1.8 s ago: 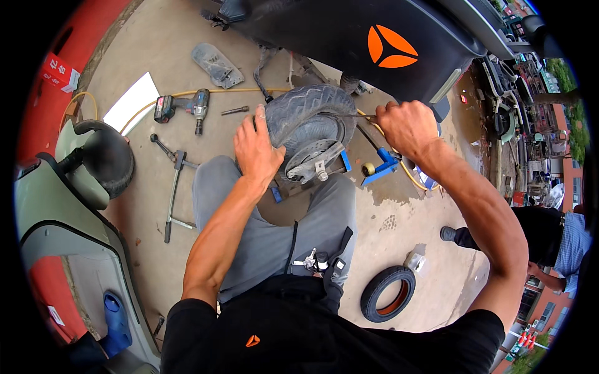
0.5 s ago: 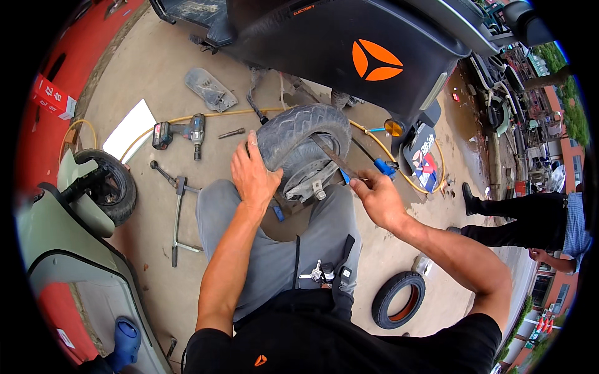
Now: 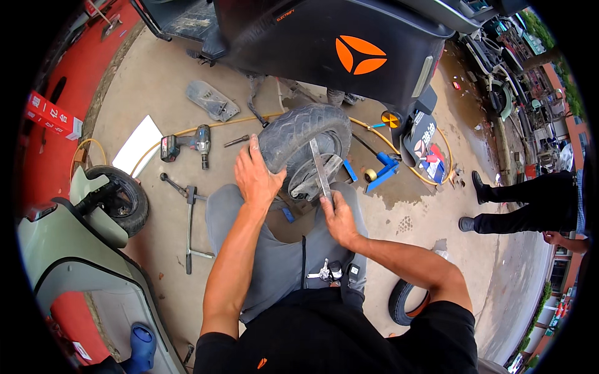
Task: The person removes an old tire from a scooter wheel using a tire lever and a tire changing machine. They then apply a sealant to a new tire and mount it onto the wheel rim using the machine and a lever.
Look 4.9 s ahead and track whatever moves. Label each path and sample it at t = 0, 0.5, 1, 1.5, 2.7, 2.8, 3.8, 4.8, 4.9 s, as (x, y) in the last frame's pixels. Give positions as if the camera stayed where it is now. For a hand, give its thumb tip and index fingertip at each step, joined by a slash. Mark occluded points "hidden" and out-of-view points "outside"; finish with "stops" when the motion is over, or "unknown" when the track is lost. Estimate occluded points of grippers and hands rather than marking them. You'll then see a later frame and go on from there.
worn scooter tire on its wheel: (304, 150) (294, 157) (289, 159) (291, 160) (285, 164) (288, 164) (285, 160) (289, 161) (292, 161)
flat steel tire lever: (321, 173) (314, 172) (305, 126) (329, 145) (303, 142) (304, 142) (307, 149) (325, 130) (324, 131)
left hand: (279, 167)/(251, 134) (268, 185)/(235, 165) (284, 158)/(254, 134) (272, 180)/(243, 153) (277, 146)/(272, 128) (278, 145)/(273, 127) (282, 146)/(272, 134) (291, 150)/(263, 124) (288, 152)/(265, 127)
right hand: (319, 198)/(324, 194) (325, 194)/(330, 197) (325, 102)/(325, 97) (377, 159)/(360, 140) (345, 140)/(346, 137) (344, 137)/(345, 135) (325, 158)/(325, 145) (348, 129)/(354, 121) (346, 121)/(350, 115)

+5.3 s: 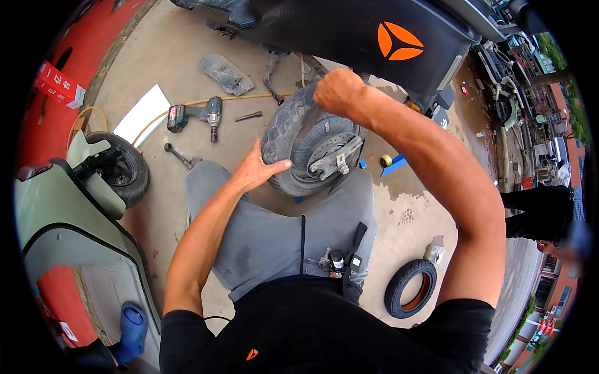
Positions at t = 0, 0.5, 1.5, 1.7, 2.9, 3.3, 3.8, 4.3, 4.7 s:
flat steel tire lever: (314, 114) (327, 101) (352, 111) (340, 101) (338, 144) (351, 131) (328, 123) (312, 128) (317, 141)
left hand: (290, 158)/(265, 133) (313, 113)/(286, 100) (299, 131)/(287, 107) (298, 130)/(293, 110) (306, 134)/(286, 110) (311, 136)/(285, 112) (291, 158)/(268, 132) (309, 117)/(280, 97) (305, 128)/(276, 99)
right hand: (330, 99)/(332, 99) (349, 97)/(358, 83) (394, 103)/(396, 103) (375, 87)/(379, 85) (358, 175)/(351, 156) (369, 140)/(373, 135) (356, 115)/(359, 107) (329, 138)/(331, 136) (317, 150)/(322, 148)

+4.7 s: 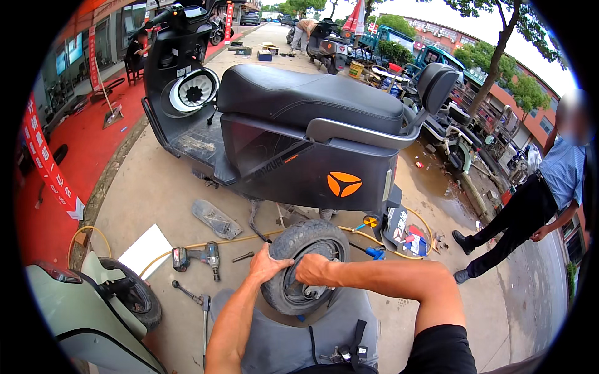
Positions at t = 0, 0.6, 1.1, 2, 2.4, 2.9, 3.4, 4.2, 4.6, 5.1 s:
flat steel tire lever: (305, 271) (316, 288) (321, 259) (297, 259) (317, 270) (315, 284) (308, 284) (336, 296) (315, 304) (286, 333)
left hand: (294, 262)/(265, 242) (291, 265)/(265, 245) (286, 269)/(269, 242) (288, 270)/(277, 241) (289, 268)/(271, 238) (296, 276)/(273, 245) (289, 281)/(270, 248) (282, 287)/(257, 261) (291, 285)/(262, 262) (281, 290)/(254, 265)
right hand: (307, 277)/(310, 274) (355, 282)/(347, 276) (353, 256)/(341, 252) (320, 263)/(322, 262) (335, 290)/(330, 276) (318, 304)/(322, 295) (312, 297)/(317, 298) (349, 315)/(354, 319) (320, 327)/(320, 332) (298, 348)/(290, 347)

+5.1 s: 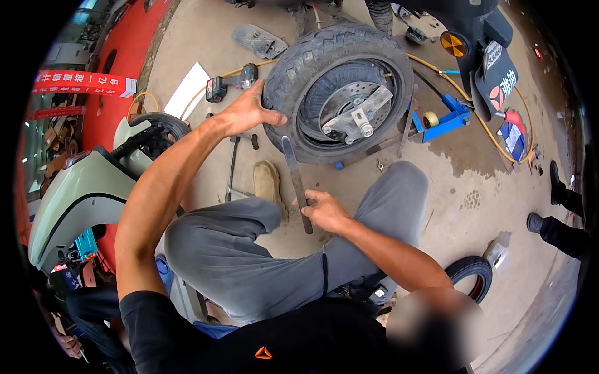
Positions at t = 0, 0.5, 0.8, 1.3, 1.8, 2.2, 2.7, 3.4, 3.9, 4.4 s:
worn scooter tire on its wheel: (337, 93) (333, 93) (333, 93) (333, 93) (331, 103) (318, 98) (308, 99) (317, 102) (330, 110) (315, 102)
flat steel tire lever: (297, 183) (275, 163) (274, 146) (276, 129) (266, 113) (274, 110) (270, 106) (280, 103) (296, 100) (296, 104)
left hand: (283, 121)/(263, 84) (247, 125)/(253, 122) (243, 166)/(251, 167) (238, 129)/(244, 131) (242, 99)/(245, 107) (260, 98)/(262, 101) (247, 91)/(257, 97) (263, 86)/(271, 95) (286, 70)/(291, 80) (285, 80)/(292, 90)
right hand: (304, 209)/(297, 205) (269, 179)/(266, 176) (262, 152)/(263, 149) (262, 147)/(266, 144) (311, 175)/(327, 161) (290, 170)/(321, 155) (284, 160)/(317, 154) (280, 162)/(327, 159) (275, 184)/(323, 166) (275, 175)/(290, 142)

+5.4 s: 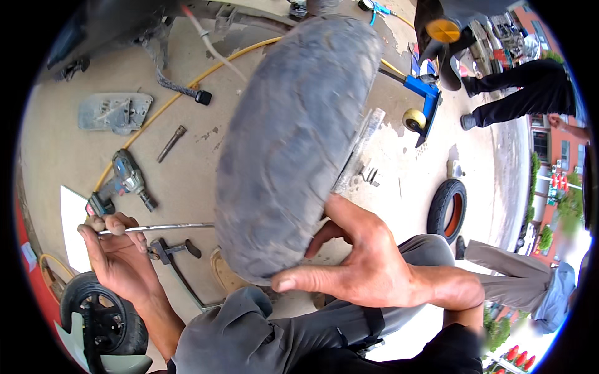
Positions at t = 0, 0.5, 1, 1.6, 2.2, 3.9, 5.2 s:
worn scooter tire on its wheel: (298, 150) (420, 173) (338, 164) (340, 147) (269, 259) outside (344, 169)
flat steel tire lever: (164, 227) (106, 176) (104, 237) outside hidden (490, 41) (386, 178)
left hand: (81, 233)/(97, 223) (37, 159)/(51, 167) unknown
right hand: (283, 288)/(294, 206) (442, 172)/(437, 89) (302, 36)/(276, 39) (367, 7)/(333, 19) (373, 29)/(340, 39) (455, 59)/(495, 83) (422, 223)/(428, 205)

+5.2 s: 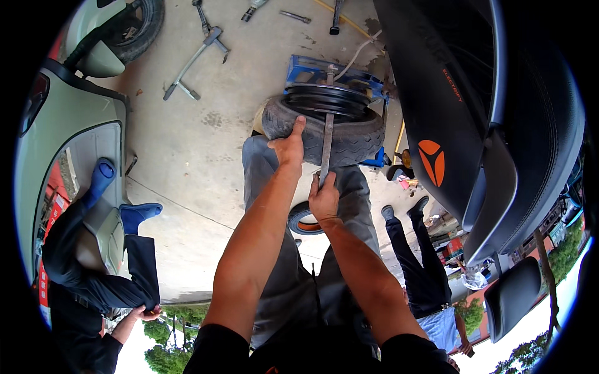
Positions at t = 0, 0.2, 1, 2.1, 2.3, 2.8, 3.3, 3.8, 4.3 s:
worn scooter tire on its wheel: (323, 129) (323, 130) (323, 129) (324, 126) (321, 125) (327, 141) (325, 131) (323, 123) (315, 124)
flat steel tire lever: (327, 150) (330, 151) (328, 150) (338, 142) (332, 138) (294, 151) (310, 144) (333, 142) (334, 142)
flat steel tire lever: hidden hidden hidden hidden hidden hidden (331, 161) (375, 201) (382, 144)
left hand: (304, 117)/(276, 143) (305, 119)/(274, 143) (302, 121)/(277, 138) (338, 184)/(328, 169) (340, 175)/(332, 167) (295, 185)/(300, 163) (307, 180)/(309, 170) (333, 177)/(322, 157) (334, 175)/(325, 164)
right hand: (314, 175)/(323, 175) (316, 176)/(325, 175) (314, 173)/(323, 172) (322, 203)/(325, 189) (326, 179)/(328, 169) (319, 136)/(323, 131) (327, 164)/(321, 164) (370, 247)/(372, 235) (398, 173)/(397, 159)

